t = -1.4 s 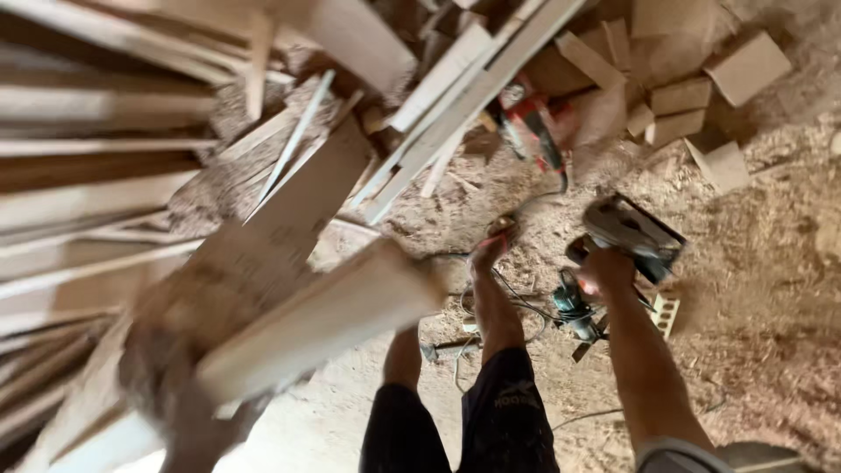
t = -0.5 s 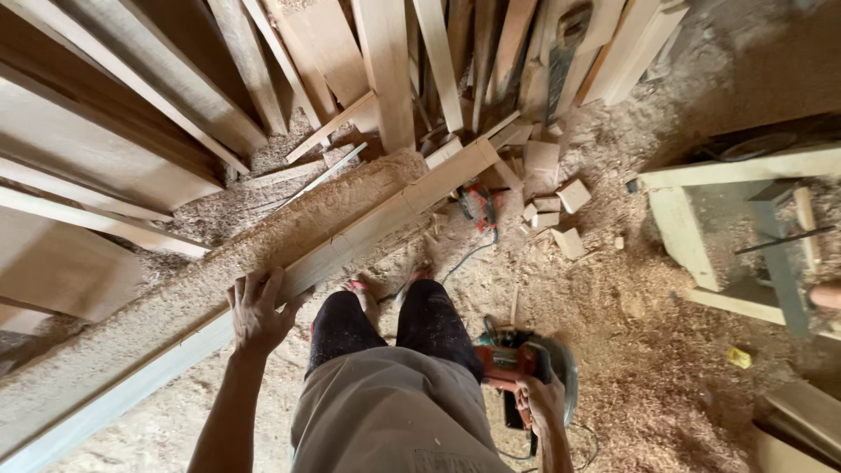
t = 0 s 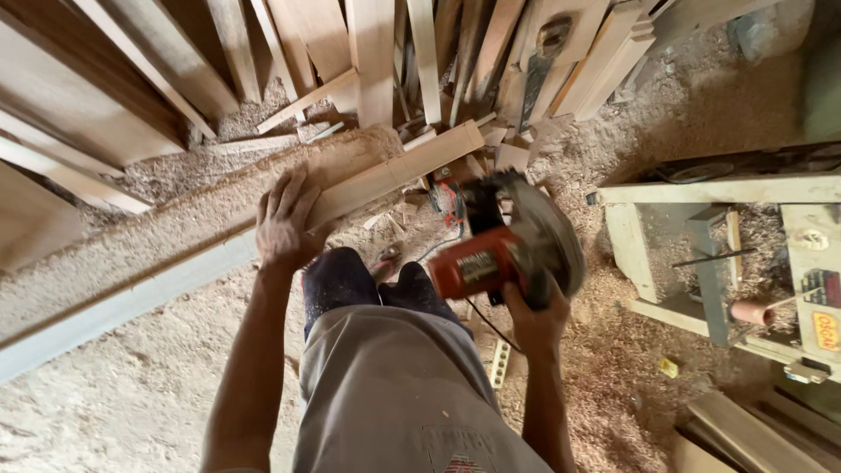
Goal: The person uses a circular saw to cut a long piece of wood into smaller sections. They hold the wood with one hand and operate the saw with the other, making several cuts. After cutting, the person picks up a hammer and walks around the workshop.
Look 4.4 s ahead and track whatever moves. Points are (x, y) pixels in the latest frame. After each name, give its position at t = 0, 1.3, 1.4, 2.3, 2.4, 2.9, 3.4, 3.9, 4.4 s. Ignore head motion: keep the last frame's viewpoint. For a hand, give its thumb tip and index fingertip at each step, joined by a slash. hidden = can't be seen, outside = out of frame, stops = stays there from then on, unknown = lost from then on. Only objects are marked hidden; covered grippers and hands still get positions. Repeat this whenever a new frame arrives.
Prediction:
red circular saw: (513, 247) (471, 186) (469, 187) (460, 170) (466, 176) (479, 225) (447, 203) (441, 199) (442, 198)
long pencil-marked wooden plank: (243, 246) (240, 249) (241, 251) (239, 248) (240, 249) (280, 233) (264, 237) stops
left hand: (338, 226)/(314, 185) (340, 222)/(323, 188) (341, 223)/(323, 188) (338, 220)/(325, 186) (341, 220)/(322, 183) (372, 204)/(355, 169) (345, 221)/(321, 178) stops
right hand: (510, 286)/(521, 269) (477, 213)/(483, 199) (476, 214)/(481, 200) (469, 197)/(473, 183) (474, 203)/(479, 190) (490, 252)/(496, 237) (456, 230)/(461, 222) (452, 225)/(454, 212) (455, 226)/(457, 212)

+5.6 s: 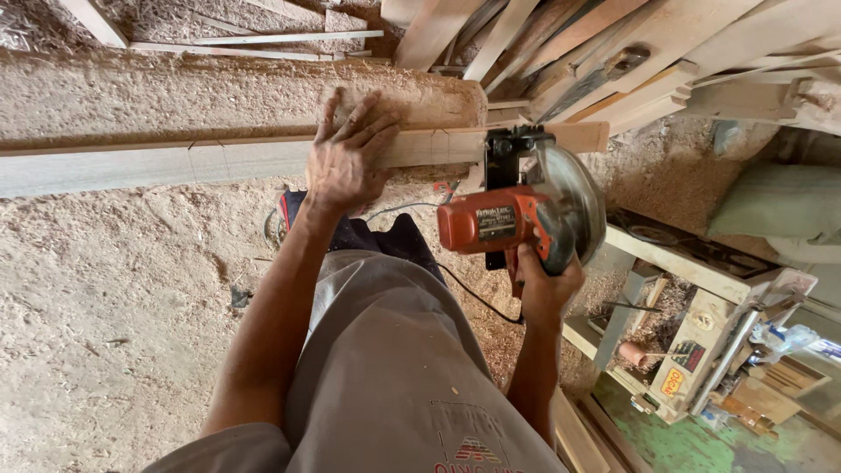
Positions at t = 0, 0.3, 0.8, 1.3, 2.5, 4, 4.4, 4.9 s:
red circular saw: (526, 210) (514, 220) (509, 211) (511, 207) (508, 178) (529, 203) (526, 200) (526, 195)
long pencil-marked wooden plank: (305, 158) (306, 157) (299, 157) (301, 156) (301, 157) (339, 151) stops
right hand: (525, 244)/(534, 232) (514, 253)/(524, 245) (512, 243)/(521, 229) (513, 239)/(522, 226) (507, 213)/(515, 200) (531, 235)/(540, 224) (529, 237)/(539, 221) (528, 231)/(536, 215)

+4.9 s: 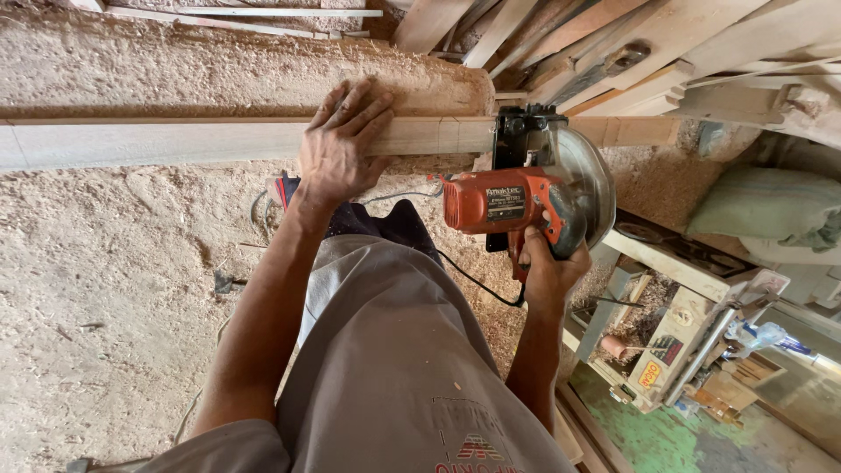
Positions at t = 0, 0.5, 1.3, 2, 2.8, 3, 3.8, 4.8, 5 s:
red circular saw: (534, 192) (534, 177) (534, 188) (519, 198) (518, 187) (519, 182) (520, 184) (534, 235) (530, 224)
long pencil-marked wooden plank: (342, 138) (343, 137) (354, 137) (335, 136) (333, 136) (336, 137) (339, 136) (385, 140) (382, 142)
left hand: (396, 157)/(389, 110) (390, 153)/(389, 112) (390, 150)/(388, 111) (397, 150)/(386, 106) (392, 153)/(390, 108) (395, 151)/(390, 108) (389, 156)/(389, 112) (359, 166)/(339, 110) (358, 164)/(340, 113)
right hand: (533, 228)/(543, 213) (533, 214)/(544, 201) (532, 225)/(543, 211) (521, 235)/(529, 221) (518, 224)/(529, 216) (518, 221)/(528, 213) (518, 221)/(530, 205) (531, 266)/(544, 253) (529, 252)/(541, 236)

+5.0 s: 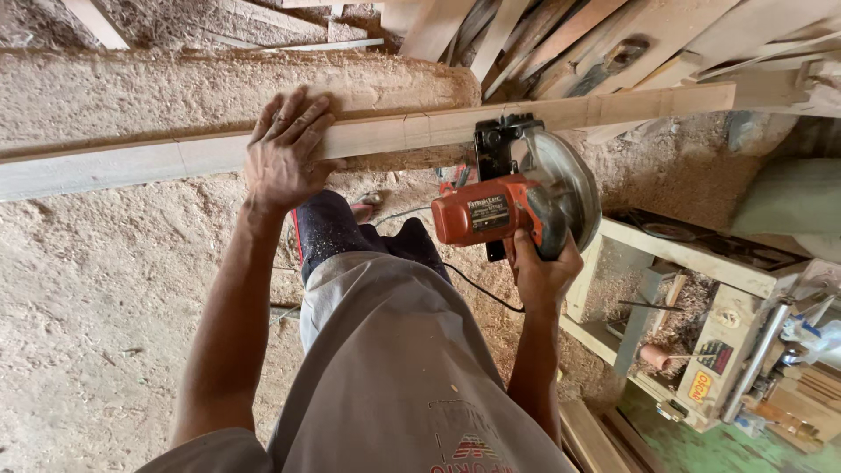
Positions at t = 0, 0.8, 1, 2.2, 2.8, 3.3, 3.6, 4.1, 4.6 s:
red circular saw: (520, 201) (509, 176) (509, 177) (508, 167) (506, 149) (503, 197) (498, 184) (490, 180) (486, 179)
long pencil-marked wooden plank: (371, 135) (353, 133) (353, 134) (351, 135) (355, 135) (355, 135) (356, 135) (347, 136) (346, 136)
left hand: (349, 158)/(330, 112) (346, 161)/(331, 115) (344, 158)/(332, 114) (343, 149)/(330, 116) stops
right hand: (522, 229)/(532, 212) (514, 210)/(520, 192) (514, 210)/(519, 193) (513, 203)/(521, 194) (510, 184)/(516, 170) (509, 231)/(517, 222) (502, 221)/(508, 203) (495, 216)/(500, 199) (491, 215)/(496, 200)

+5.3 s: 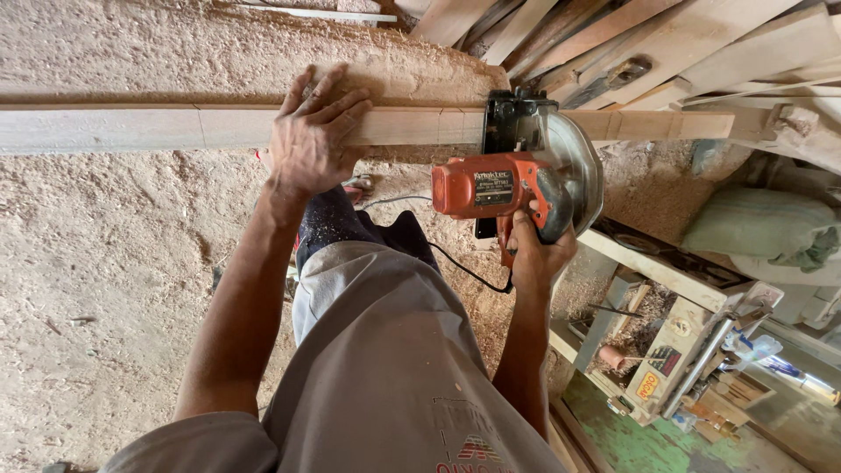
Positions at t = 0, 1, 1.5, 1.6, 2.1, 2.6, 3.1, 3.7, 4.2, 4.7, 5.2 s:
red circular saw: (520, 176) (528, 237) (569, 292) (572, 292) (583, 283) (589, 280) (580, 260) (618, 199) (604, 191) (604, 188) (606, 179)
long pencil-marked wooden plank: (376, 126) (406, 124) (394, 77) (407, 80) (423, 89) (341, 107) (345, 112) (387, 111) (396, 107) (381, 105) (385, 101)
left hand: (375, 143)/(366, 105) (367, 137)/(360, 102) (275, 47)/(268, 52) (349, 78)/(333, 56) (401, 105)/(407, 71) (364, 125)/(351, 96) (405, 125)/(392, 106) (421, 130)/(406, 97) (413, 126)/(416, 92) (410, 126)/(418, 92) (420, 135)/(424, 101)
right hand: (522, 213)/(532, 202) (529, 270)/(539, 262) (538, 317)/(558, 304) (534, 315)/(556, 300) (539, 309)/(559, 291) (542, 305)/(564, 283) (557, 286)/(573, 270) (581, 225)/(617, 201) (571, 223)/(609, 191) (574, 217)/(608, 189) (576, 205)/(615, 175)

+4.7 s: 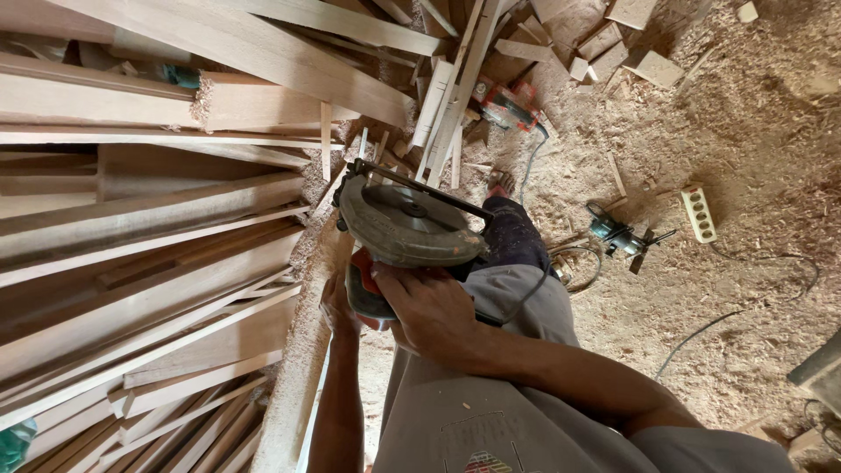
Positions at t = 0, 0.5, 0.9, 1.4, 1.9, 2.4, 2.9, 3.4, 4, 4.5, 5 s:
red circular saw: (406, 234) (397, 230) (391, 226) (370, 220) (384, 237) (524, 209) (454, 256) (425, 249) (416, 241) (409, 236) (401, 229)
long pencil-marked wooden plank: (332, 309) (326, 313) (322, 317) (327, 319) (328, 320) (344, 301) (351, 296) (352, 285) (347, 289) (345, 290) (342, 308)
left hand: (363, 278)/(345, 261) (370, 275)/(352, 259) (375, 269)/(356, 254) (372, 257)/(352, 243) (369, 267)/(350, 262) (347, 321)/(336, 323) (362, 289)/(345, 291) (364, 283)/(348, 291) (373, 285)/(349, 286) (373, 285)/(352, 289) (375, 284)/(342, 277)
right hand: (392, 310)/(378, 272) (379, 307)/(368, 263) (377, 301)/(361, 262) (360, 296)/(340, 259) (380, 314)/(360, 272) (502, 265)/(503, 227) (444, 311)/(434, 278) (414, 323)/(399, 277) (403, 312)/(391, 274) (394, 311)/(383, 272) (388, 303)/(373, 267)

